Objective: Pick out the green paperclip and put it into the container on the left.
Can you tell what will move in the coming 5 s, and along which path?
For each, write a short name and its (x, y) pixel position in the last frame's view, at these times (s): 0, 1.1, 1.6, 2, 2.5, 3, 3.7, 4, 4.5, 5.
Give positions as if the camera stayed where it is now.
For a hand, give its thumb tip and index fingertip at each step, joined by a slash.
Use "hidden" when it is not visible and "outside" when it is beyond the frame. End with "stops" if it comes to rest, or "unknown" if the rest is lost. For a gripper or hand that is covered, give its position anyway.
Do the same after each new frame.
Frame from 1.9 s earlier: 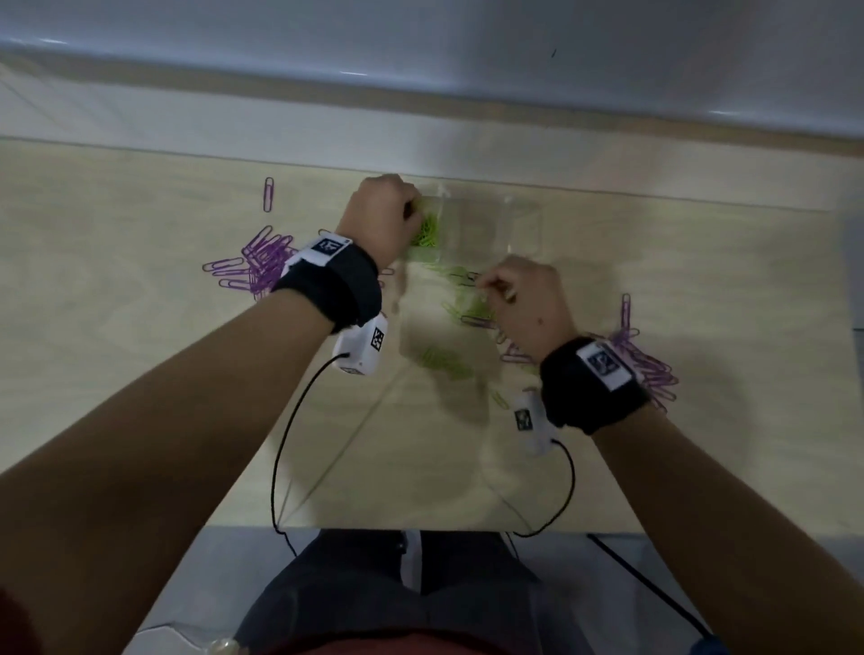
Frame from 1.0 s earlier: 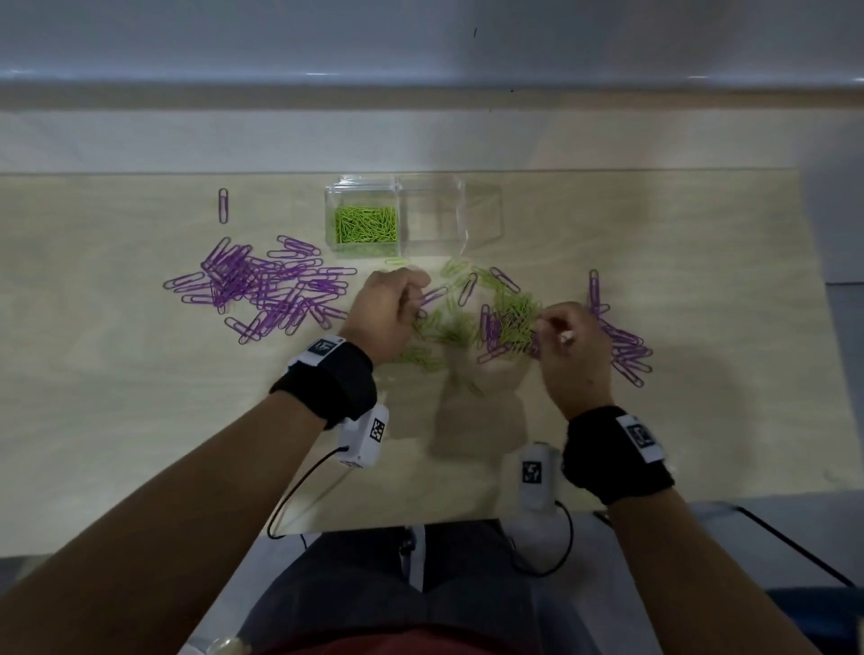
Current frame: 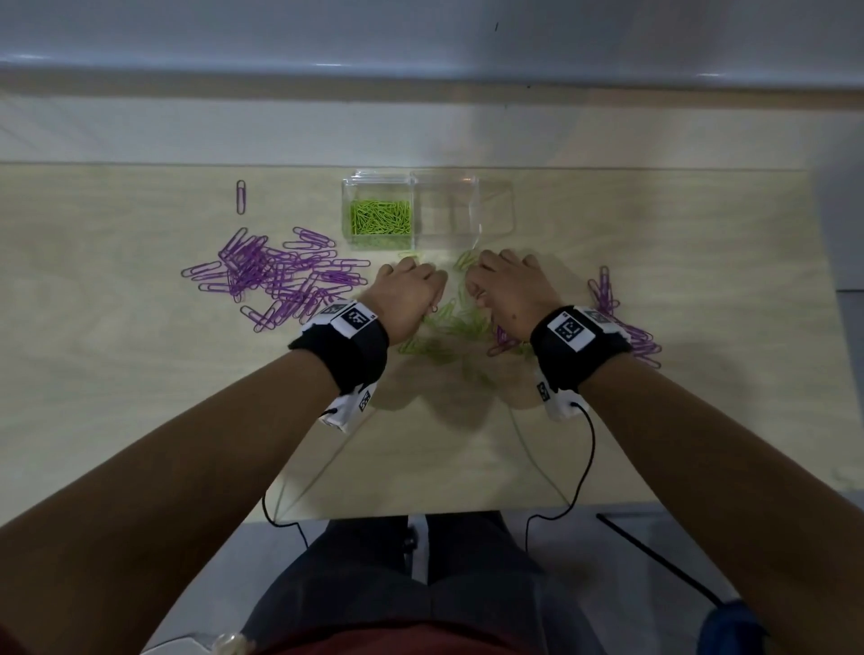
left hand: (415, 302)/(431, 296) (349, 279)/(349, 265) (495, 299)/(487, 297) (431, 277)/(420, 273) (491, 335)/(510, 321) (509, 331)/(497, 327) (501, 344)/(498, 336) (438, 276)/(429, 286) (429, 284)/(426, 277) (504, 357)/(518, 320)
right hand: (490, 299)/(479, 294) (606, 298)/(606, 302) (505, 327)/(523, 333) (532, 333)/(534, 329) (538, 349)/(539, 340) (516, 354)/(518, 354) (593, 356)/(603, 350) (567, 361)/(586, 361) (575, 353)/(583, 357) (634, 343)/(632, 340)

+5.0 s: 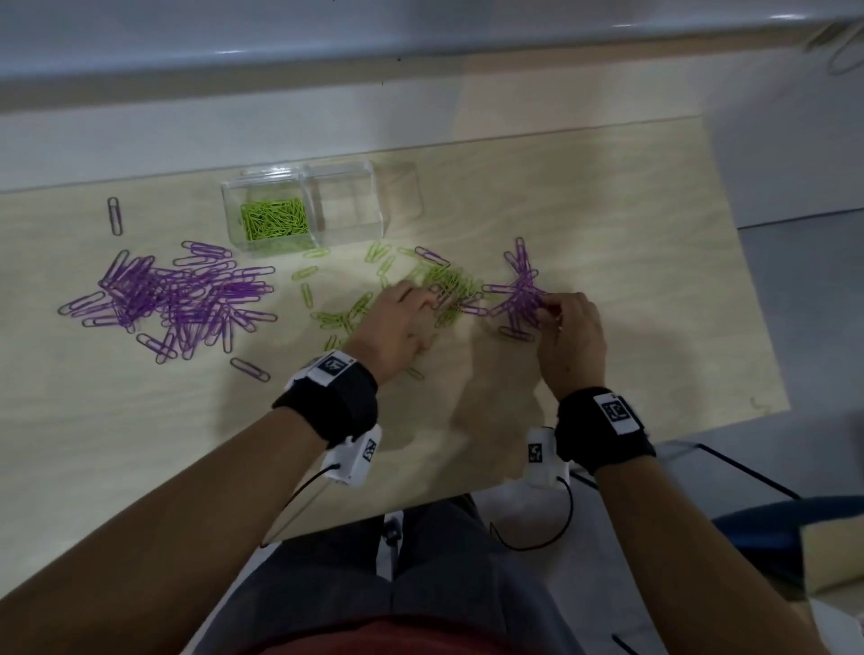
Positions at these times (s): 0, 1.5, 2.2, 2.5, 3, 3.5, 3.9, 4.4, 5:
bunch of green paperclips: (344, 321) (353, 314) (342, 324) (343, 322) (342, 331) (348, 347) (353, 336) (342, 325) (251, 227)
left hand: (423, 346)/(431, 306) (377, 355)/(387, 317) (346, 394)/(361, 353) (337, 397)/(354, 359) (305, 309)/(304, 273) (328, 394)/(283, 290) (335, 386)/(331, 325) (308, 337)/(313, 320) (211, 250)/(217, 233)
right hand: (546, 312)/(546, 310) (468, 381)/(476, 354) (391, 323)/(390, 319) (411, 319)/(420, 316) (384, 291)/(372, 269) (382, 389)/(366, 319) (360, 357)/(345, 320) (354, 327)/(354, 325) (250, 215)/(243, 196)

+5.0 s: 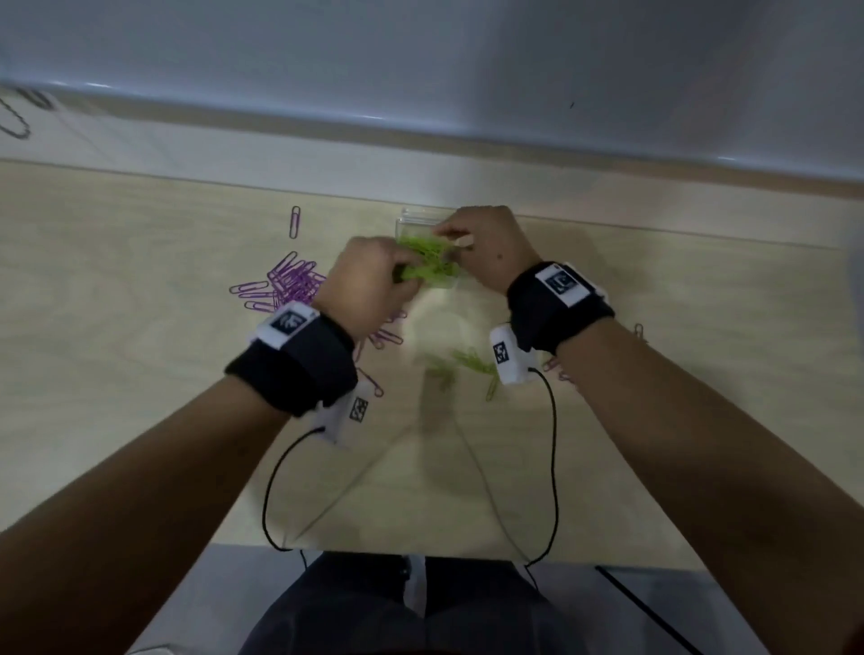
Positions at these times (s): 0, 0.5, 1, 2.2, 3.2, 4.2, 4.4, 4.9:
bunch of green paperclips: (567, 346) (567, 346) (567, 346) (567, 346) (567, 346) (541, 343) (535, 342) (548, 346)
left hand: (418, 278)/(423, 265) (442, 265)/(445, 248) (462, 389)/(470, 345) (447, 301)/(433, 311) (528, 337)/(540, 337) (584, 381)/(583, 373) (604, 397)/(589, 391) (598, 401)/(592, 400)
right hand: (444, 253)/(441, 236) (502, 396)/(483, 355) (486, 402)/(494, 366) (443, 263)/(442, 252) (587, 410)/(600, 411) (635, 428)/(638, 412) (628, 423)/(628, 409) (634, 422)/(640, 424)

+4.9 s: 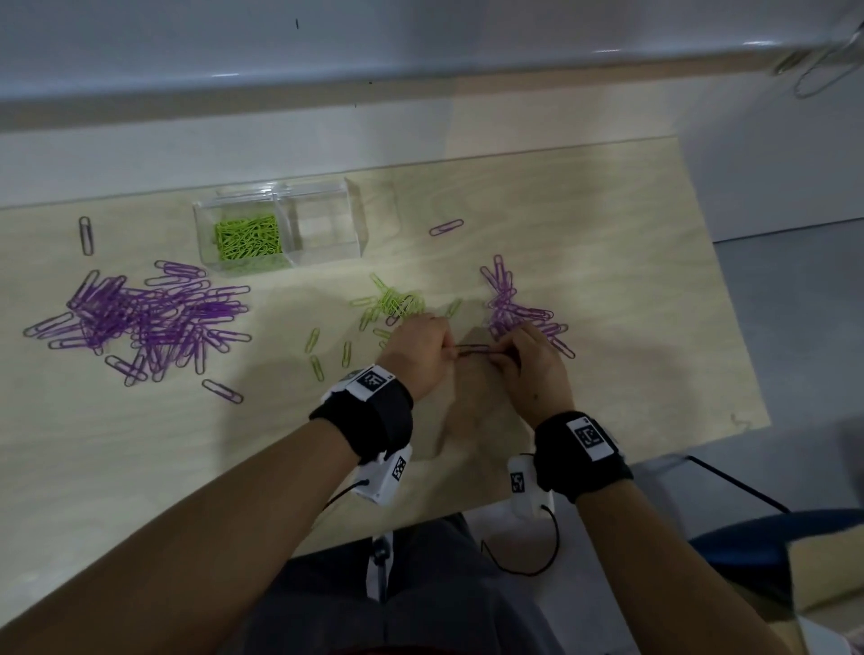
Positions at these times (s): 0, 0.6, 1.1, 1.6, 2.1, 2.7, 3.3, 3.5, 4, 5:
bunch of green paperclips: (390, 305) (397, 311) (377, 320) (365, 327) (353, 333) (343, 348) (322, 358) (331, 367) (323, 355) (243, 238)
left hand: (453, 347)/(448, 349) (382, 326)/(385, 285) (343, 337)/(340, 335) (373, 314)/(392, 310) (324, 319)/(335, 310) (296, 379)/(285, 314) (301, 394)/(283, 310) (329, 404)/(322, 336) (308, 355)/(307, 336) (235, 237)/(226, 231)
right hand: (496, 358)/(501, 358) (458, 359)/(465, 361) (402, 319)/(395, 314) (401, 326)/(404, 311) (388, 332)/(380, 326) (475, 322)/(474, 297) (383, 369)/(391, 322) (330, 411)/(349, 351) (344, 359)/(343, 360) (321, 327)/(311, 295)

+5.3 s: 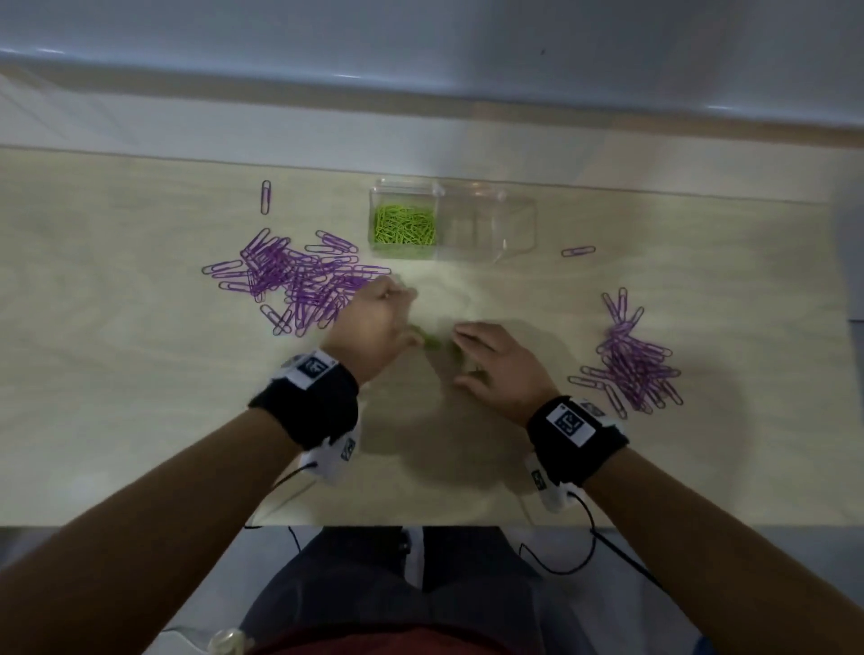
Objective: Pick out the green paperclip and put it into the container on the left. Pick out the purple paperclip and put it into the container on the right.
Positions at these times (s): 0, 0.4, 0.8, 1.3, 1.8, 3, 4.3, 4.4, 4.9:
large pile of purple paperclips: (297, 277) (297, 277) (297, 277) (297, 277) (297, 277) (297, 277) (297, 277) (297, 277) (369, 377)
small pile of purple paperclips: (632, 362) (632, 362) (632, 362) (632, 362) (632, 362) (632, 362) (632, 362) (632, 362) (453, 358)
left hand: (423, 341)/(411, 309) (420, 363)/(425, 357) (419, 356)/(423, 340) (408, 327)/(421, 326) (475, 366)/(488, 357) (303, 212)/(289, 184) (293, 241)/(281, 207) (297, 220)/(283, 177) (331, 399)/(312, 306)
right hand: (455, 379)/(457, 335) (467, 361)/(453, 352) (469, 371)/(458, 346) (463, 361)/(454, 347) (531, 352)/(537, 346) (579, 276)/(587, 246) (564, 341)/(597, 309) (604, 357)/(647, 347) (424, 387)/(481, 315)

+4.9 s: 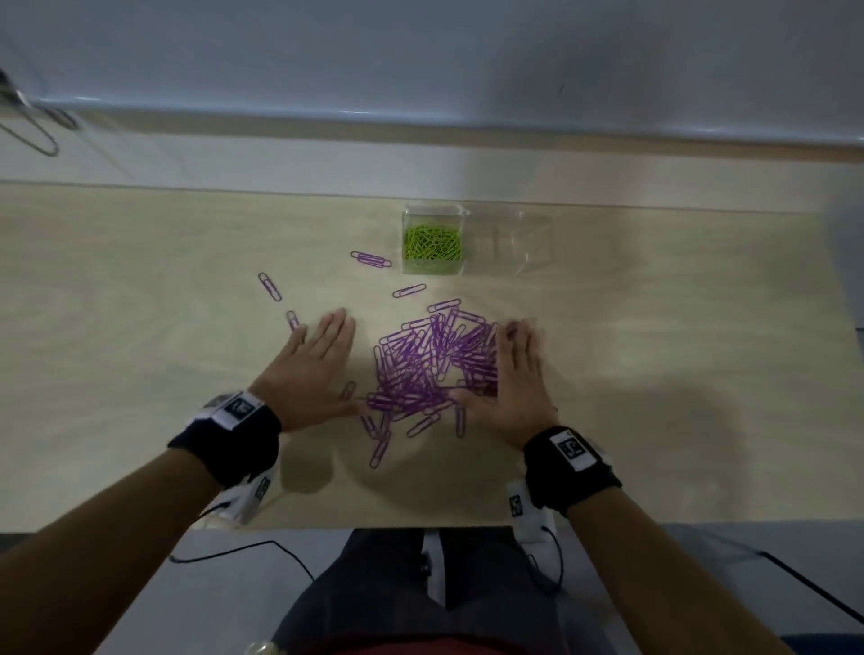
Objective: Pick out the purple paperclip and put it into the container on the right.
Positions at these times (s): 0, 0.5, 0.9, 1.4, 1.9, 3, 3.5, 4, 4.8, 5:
large pile of purple paperclips: (425, 365) (423, 368) (453, 347) (484, 343) (484, 343) (458, 343) (460, 368) (466, 355) (477, 349) (479, 348)
small pile of purple paperclips: (478, 365) (469, 362) (469, 346) (526, 236) hidden (492, 243) stops
bunch of purple paperclips: hidden hidden (439, 344) (460, 298) (521, 211) (492, 242) stops
bunch of purple paperclips: hidden hidden hidden hidden hidden hidden (472, 364) (473, 353) (510, 260) (498, 239)
left hand: (367, 403)/(347, 318) (418, 419)/(386, 346) (434, 355)/(431, 343) (457, 307)/(463, 304) (518, 226)/(520, 235) (386, 316)/(386, 286) (390, 311)/(400, 284) (443, 363)/(399, 314) (457, 346)/(453, 332) (455, 345)/(453, 334)
right hand: (455, 389)/(504, 322) (468, 391)/(457, 325) (474, 348)/(468, 341) (523, 245)/(516, 234) (563, 237)/(550, 225) (498, 337)/(470, 315) (493, 363)/(469, 339) (448, 383)/(492, 332) (519, 278)/(516, 263) (516, 227)/(508, 222)

